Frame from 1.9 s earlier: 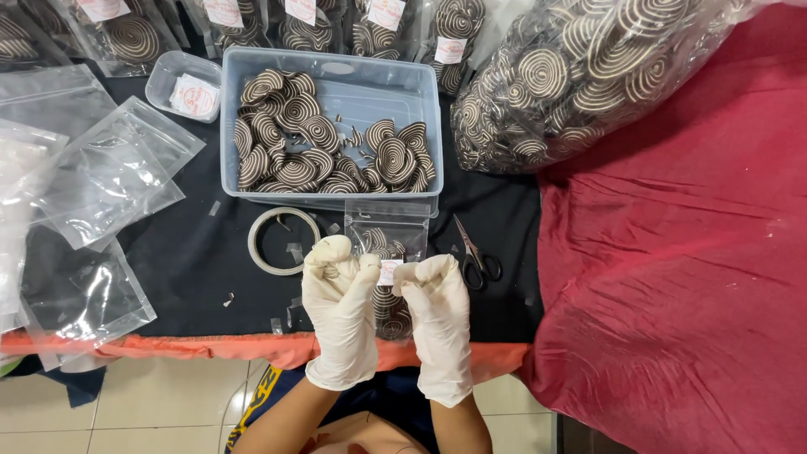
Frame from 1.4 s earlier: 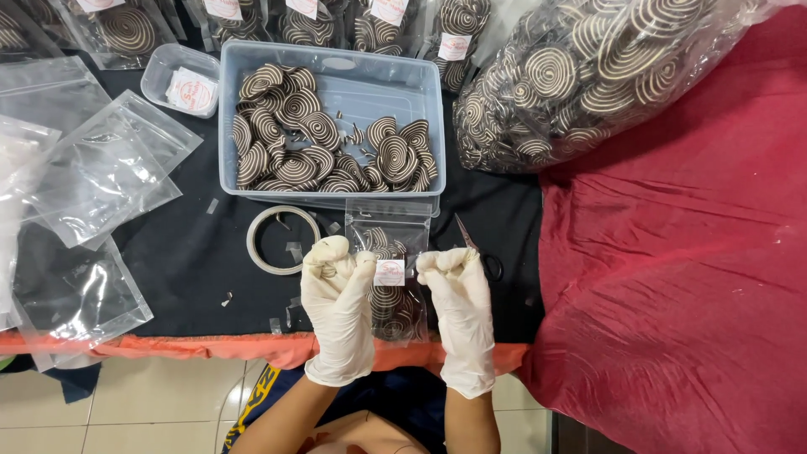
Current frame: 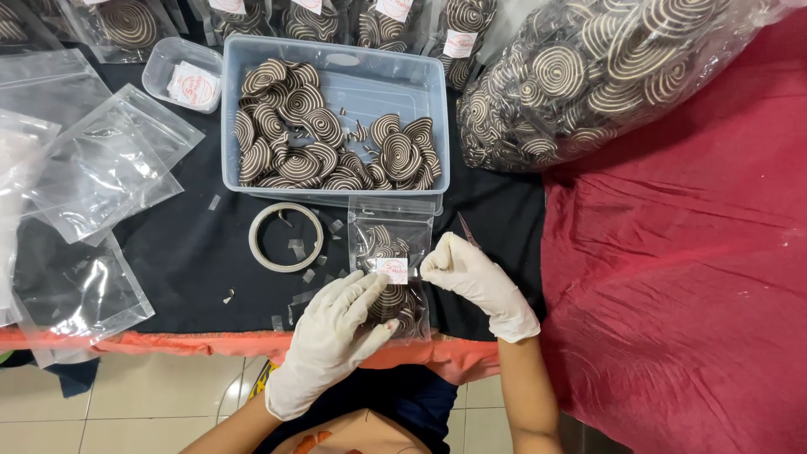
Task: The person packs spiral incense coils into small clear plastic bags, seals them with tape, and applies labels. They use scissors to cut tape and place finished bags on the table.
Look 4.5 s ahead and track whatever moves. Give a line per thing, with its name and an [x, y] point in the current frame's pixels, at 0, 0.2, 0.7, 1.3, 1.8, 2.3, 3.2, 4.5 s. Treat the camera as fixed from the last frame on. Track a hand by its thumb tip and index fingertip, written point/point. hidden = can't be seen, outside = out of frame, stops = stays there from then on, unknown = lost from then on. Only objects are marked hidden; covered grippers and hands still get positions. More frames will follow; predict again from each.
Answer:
filled clear zip bag of coils with label: [391, 269] [391, 269] [391, 269] [391, 269] [391, 269] [391, 269] [393, 279] [233, 200]
left hand: [395, 320]/[385, 280] [396, 322]/[380, 280] [402, 321]/[373, 268] [411, 330]/[395, 271] [413, 326]/[397, 266] [418, 330]/[400, 270] [402, 334]/[361, 265] [265, 218]/[252, 192]
right hand: [425, 272]/[451, 266] [422, 267]/[446, 259] [417, 269]/[440, 260] [417, 267]/[435, 259] [419, 266]/[436, 265] [414, 266]/[430, 264] [412, 280]/[432, 268] [419, 307]/[418, 274]

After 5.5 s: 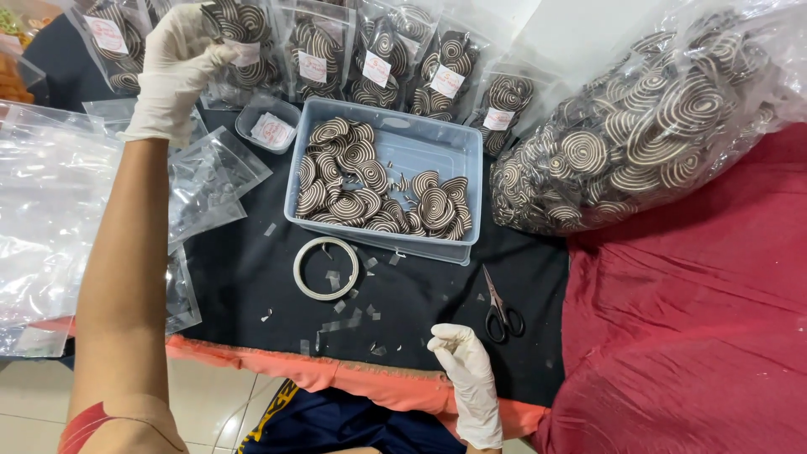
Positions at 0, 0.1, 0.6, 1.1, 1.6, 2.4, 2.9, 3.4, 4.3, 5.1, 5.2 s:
filled clear zip bag of coils with label: [240, 44] [237, 45] [231, 53] [232, 67] [211, 56] stops
unlabelled clear zip bag: [189, 187] [189, 187] [189, 187] [189, 187] [189, 187] [189, 187] [197, 193] [282, 247] [310, 58] [394, 130] [398, 128]
small plastic tub of labels: [269, 125] [269, 132] [260, 154] stops
left hand: [240, 52]/[211, 22] [235, 52]/[200, 34] [219, 46]/[180, 43] [226, 67]/[167, 32] [201, 101]/[131, 43] [186, 60]/[158, 16] [260, 217]/[199, 156] [327, 272]/[276, 189] [349, 93]/[326, 8] [428, 180]/[450, 91] [438, 182]/[458, 92]
right hand: [437, 346]/[438, 328] [437, 345]/[438, 327] [440, 343]/[439, 326] [441, 343]/[439, 327] [441, 344]/[438, 328] [444, 342]/[439, 328] [443, 343]/[436, 330] [420, 343]/[411, 334] [409, 212]/[415, 199] [444, 125]/[457, 119] [442, 126]/[453, 124]

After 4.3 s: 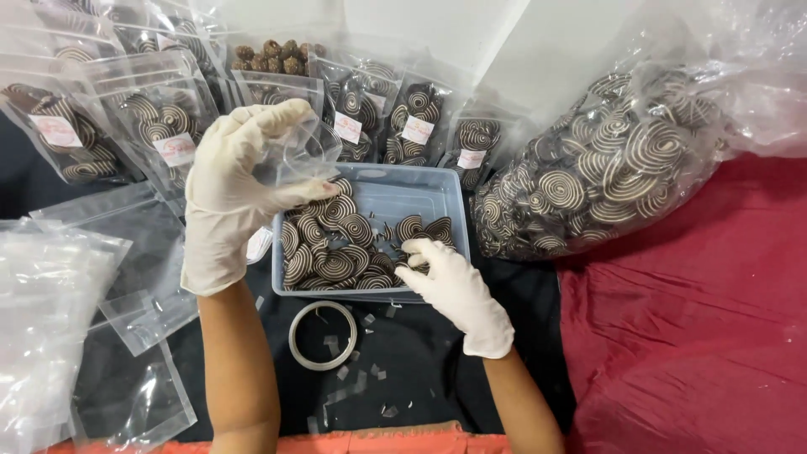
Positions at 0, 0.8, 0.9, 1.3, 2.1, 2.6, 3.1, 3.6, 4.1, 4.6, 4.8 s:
unlabelled clear zip bag: [293, 154] [381, 200] [385, 199] [393, 210] [389, 206] [431, 210] [398, 222] [315, 165] [332, 184] [384, 188] [398, 194]
brown and cream spiral coil: hidden [417, 199] [417, 199] [424, 229] [323, 201] hidden hidden hidden hidden [326, 179] [344, 187]
brown and cream spiral coil: hidden hidden hidden hidden hidden hidden hidden hidden [436, 175] [481, 191] [473, 200]
left hand: [337, 183]/[305, 108] [419, 243]/[429, 157] [429, 245]/[437, 158] [445, 260]/[464, 177] [447, 256]/[459, 154] [441, 255]/[449, 131] [383, 203]/[443, 133] [340, 225]/[335, 84] [406, 238]/[395, 120] [453, 233]/[460, 138] [476, 240]/[477, 143]
right hand: [402, 273]/[405, 257] [427, 189]/[439, 182] [426, 190]/[436, 188] [452, 228]/[430, 226] [422, 276]/[421, 234] [378, 246]/[408, 168] [398, 261]/[393, 228] [363, 230]/[374, 203] [432, 195]/[447, 171] [487, 203]/[505, 176] [480, 206]/[498, 181]

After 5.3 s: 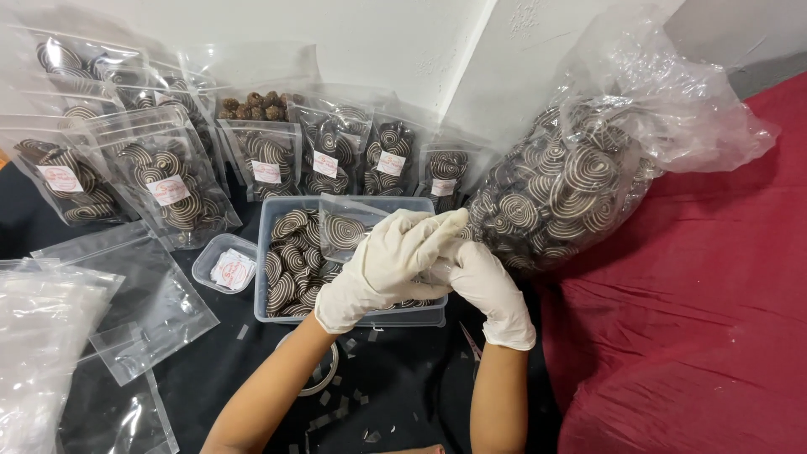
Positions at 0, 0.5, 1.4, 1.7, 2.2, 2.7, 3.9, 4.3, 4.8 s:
unlabelled clear zip bag: [378, 233] [371, 234] [348, 222] [362, 246] [374, 258] [355, 223] [322, 207] stops
brown and cream spiral coil: [345, 232] [332, 231] hidden hidden hidden [307, 220] hidden hidden hidden
brown and cream spiral coil: hidden hidden [396, 254] [455, 230] [450, 261] hidden hidden hidden hidden
left hand: [451, 282]/[459, 220] [426, 277]/[441, 211] [388, 268]/[382, 166] [400, 308]/[407, 195] [409, 320]/[428, 210] [414, 266]/[432, 194] [357, 238]/[340, 151] [353, 236]/[330, 149] [357, 237]/[332, 150]
right hand: [416, 252]/[410, 253] [410, 250]/[395, 248] [406, 255]/[405, 251] [478, 217]/[482, 214] [409, 248]/[417, 244] [421, 271]/[401, 253] [378, 266]/[386, 235] [353, 293]/[343, 255] [337, 291]/[327, 262]

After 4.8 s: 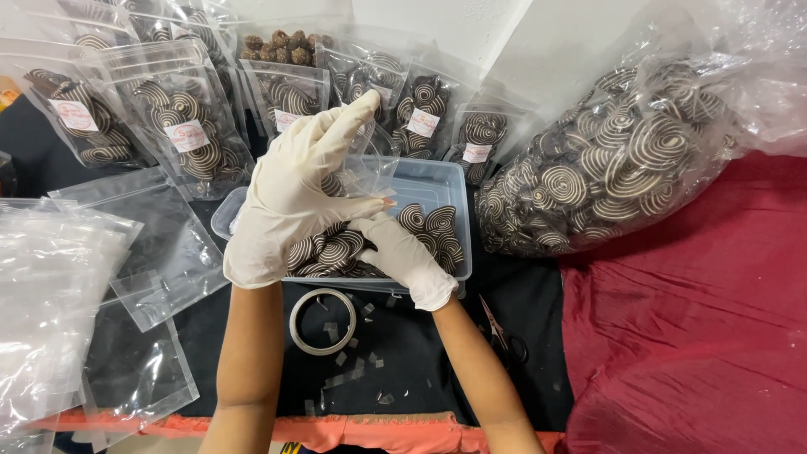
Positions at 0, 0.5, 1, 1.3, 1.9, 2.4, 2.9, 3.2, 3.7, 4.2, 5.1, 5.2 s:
unlabelled clear zip bag: [353, 164] [354, 166] [344, 191] [359, 206] [385, 213] [387, 216] [381, 210] [390, 203] [397, 207] [400, 209] [404, 196] [401, 195]
brown and cream spiral coil: hidden hidden [413, 210] [459, 201] [446, 213] [424, 218] [410, 206] [414, 206] [420, 213] [420, 212] hidden hidden
left hand: [389, 201]/[371, 100] [390, 199]/[374, 96] [391, 226]/[390, 121] [397, 229]/[427, 153] [430, 260]/[455, 173] [431, 257]/[451, 161] [423, 247]/[438, 144] [435, 247]/[449, 136] [444, 248]/[464, 140] [447, 251]/[467, 138] [457, 234]/[482, 146] [450, 231]/[482, 162]
right hand: [357, 254]/[348, 223] [358, 256]/[356, 245] [405, 216]/[410, 199] [453, 206]/[462, 191] [435, 218]/[444, 201] [455, 207]/[448, 190] [448, 204]/[444, 188] [446, 194]/[452, 183] [458, 197]/[466, 185] [466, 200]/[466, 187] [461, 228]/[436, 198] [450, 223]/[426, 202]

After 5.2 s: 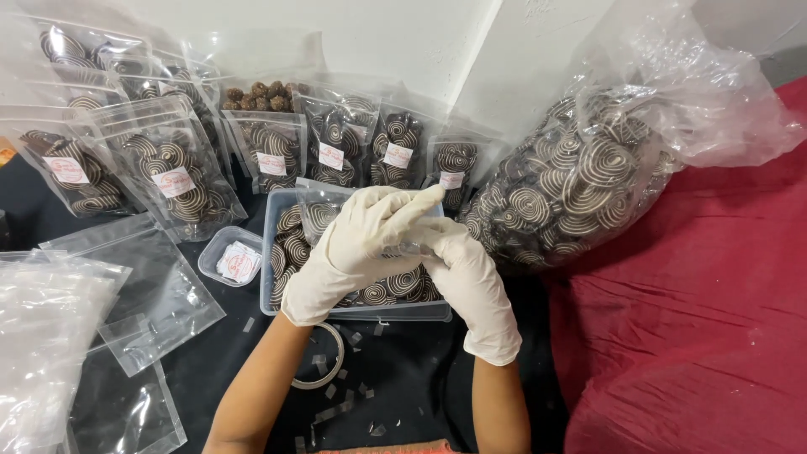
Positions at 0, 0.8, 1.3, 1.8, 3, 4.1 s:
unlabelled clear zip bag: [372, 224] [405, 256] [420, 258] [422, 255] [414, 252] [393, 238]
left hand: [422, 255]/[442, 190] [440, 307]/[452, 186] [419, 291]/[429, 227] [426, 282]/[435, 230] [424, 276]/[432, 233] [406, 283]/[403, 193]
right hand: [421, 248]/[396, 230] [411, 254]/[408, 239] [449, 285]/[443, 246] [444, 277]/[440, 258] [446, 265]/[441, 255] [442, 226]/[435, 216]

